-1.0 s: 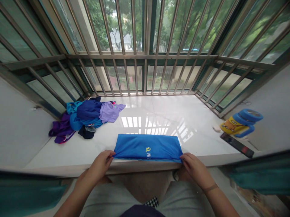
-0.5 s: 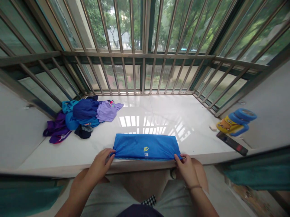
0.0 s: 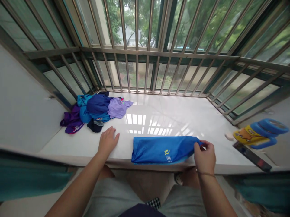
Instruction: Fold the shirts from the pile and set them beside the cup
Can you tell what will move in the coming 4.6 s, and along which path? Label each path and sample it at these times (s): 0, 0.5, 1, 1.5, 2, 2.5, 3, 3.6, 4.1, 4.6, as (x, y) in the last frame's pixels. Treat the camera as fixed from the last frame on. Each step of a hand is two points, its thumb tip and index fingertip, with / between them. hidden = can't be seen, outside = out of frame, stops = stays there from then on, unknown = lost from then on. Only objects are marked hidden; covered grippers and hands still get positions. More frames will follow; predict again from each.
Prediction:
bright blue T-shirt: (165, 149) (147, 150) (150, 148) (195, 128) (203, 130) stops
lavender printed T-shirt: (119, 108) (119, 108) (119, 108) (119, 108) (119, 108) (119, 108) (119, 107) (142, 142) (124, 194) (120, 196)
left hand: (117, 134)/(116, 130) (117, 134)/(116, 130) (117, 134)/(116, 130) (117, 134)/(116, 130) (117, 134)/(116, 130) (117, 133)/(116, 129) (117, 110)/(117, 111) (150, 179)/(149, 181) outside outside
right hand: (195, 142)/(199, 142) (130, 170)/(127, 162) (145, 158)/(138, 146) (196, 135)/(190, 127) (185, 153)/(183, 146) (185, 156)/(182, 147) (186, 156)/(182, 147) (176, 159)/(177, 148) outside/(123, 176) (121, 197)/(120, 195)

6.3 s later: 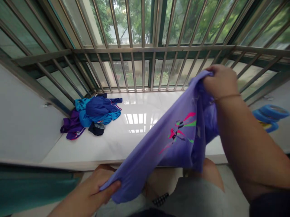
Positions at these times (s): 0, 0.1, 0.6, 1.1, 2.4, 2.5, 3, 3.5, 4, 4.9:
lavender printed T-shirt: (174, 136) (164, 127) (136, 145) (142, 147) (153, 139) (154, 139) (155, 139) (156, 140) (155, 138) (147, 141)
right hand: (208, 73)/(207, 75) (173, 63)/(171, 66) (138, 136)/(136, 127) (150, 155)/(150, 144) (180, 137)/(185, 133) (180, 137)/(185, 133) (180, 137)/(185, 132) (134, 132)/(135, 123) (132, 128)/(134, 121) (183, 132)/(186, 132)

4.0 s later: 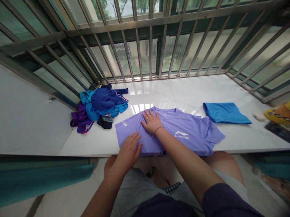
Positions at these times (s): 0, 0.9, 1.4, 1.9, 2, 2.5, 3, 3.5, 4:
lavender printed T-shirt: (168, 132) (158, 133) (161, 132) (162, 131) (162, 131) (158, 133) stops
left hand: (140, 143)/(141, 136) (174, 123)/(177, 116) (172, 118)/(173, 110) (171, 116)/(172, 109) (170, 116)/(171, 108) (165, 113)/(169, 107) (165, 113)/(169, 110) (168, 113)/(169, 112) (169, 113)/(170, 112)
right hand: (141, 121)/(142, 113) (198, 124)/(202, 124) (213, 114)/(214, 117) (209, 122)/(211, 123) (203, 129)/(202, 129) (188, 156)/(181, 153) (202, 143)/(196, 136) (204, 139)/(204, 141) (192, 134)/(192, 133)

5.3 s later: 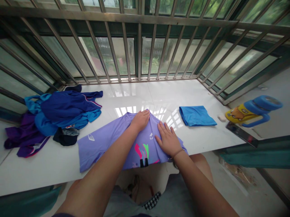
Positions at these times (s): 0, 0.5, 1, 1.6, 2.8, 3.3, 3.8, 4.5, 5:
lavender printed T-shirt: (136, 142) (138, 140) (138, 141) (140, 137) (147, 136) (146, 137) (145, 137) stops
left hand: (149, 116)/(152, 113) (150, 115)/(153, 112) (121, 116)/(119, 117) (114, 109)/(113, 106) (113, 142)/(113, 132) (103, 136)/(105, 135) (101, 135)/(107, 134) (99, 134)/(104, 133) (103, 135)/(107, 131)
right hand: (156, 136)/(157, 124) (160, 122)/(160, 118) (154, 118)/(156, 118) (155, 113)/(156, 110) (132, 145)/(134, 135) (122, 154)/(124, 153) (131, 109)/(134, 109) (128, 103)/(131, 104) (123, 148)/(121, 143)

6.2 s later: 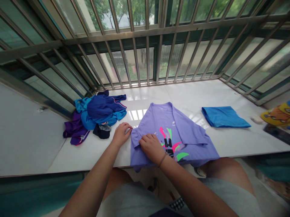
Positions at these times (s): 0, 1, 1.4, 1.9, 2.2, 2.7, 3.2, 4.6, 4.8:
lavender printed T-shirt: (170, 136) (166, 137) (168, 139) (165, 139) stops
left hand: (131, 129)/(132, 129) (129, 127)/(128, 131) (151, 130)/(150, 132) (197, 133)/(195, 136) (196, 130)/(193, 134) (200, 135)/(198, 137) (199, 135)/(198, 137) (202, 141)/(200, 141) (201, 139)/(202, 133)
right hand: (141, 144)/(141, 145) (160, 145)/(159, 139) (212, 145)/(208, 142) (208, 133)/(208, 136) (206, 132)/(207, 132) (207, 124)/(206, 126) (200, 131)/(203, 132) (209, 124)/(207, 122) (205, 137)/(202, 128)

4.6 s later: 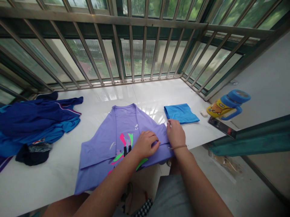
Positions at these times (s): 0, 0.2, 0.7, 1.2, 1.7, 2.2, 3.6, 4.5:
lavender printed T-shirt: (125, 145) (124, 145) (124, 146) (128, 144) (128, 147) (129, 146) (129, 149) (129, 149)
left hand: (159, 142)/(159, 142) (159, 140)/(161, 133) (161, 137)/(161, 126) (126, 112)/(127, 108) (116, 108)/(112, 109) (116, 108)/(113, 108) (112, 159)/(115, 153) (104, 134)/(104, 129)
right hand: (167, 124)/(166, 121) (163, 137)/(162, 128) (161, 142)/(162, 131) (162, 136)/(162, 127) (135, 106)/(136, 105) (133, 107)/(134, 105) (142, 155)/(141, 152) (149, 124)/(150, 121)

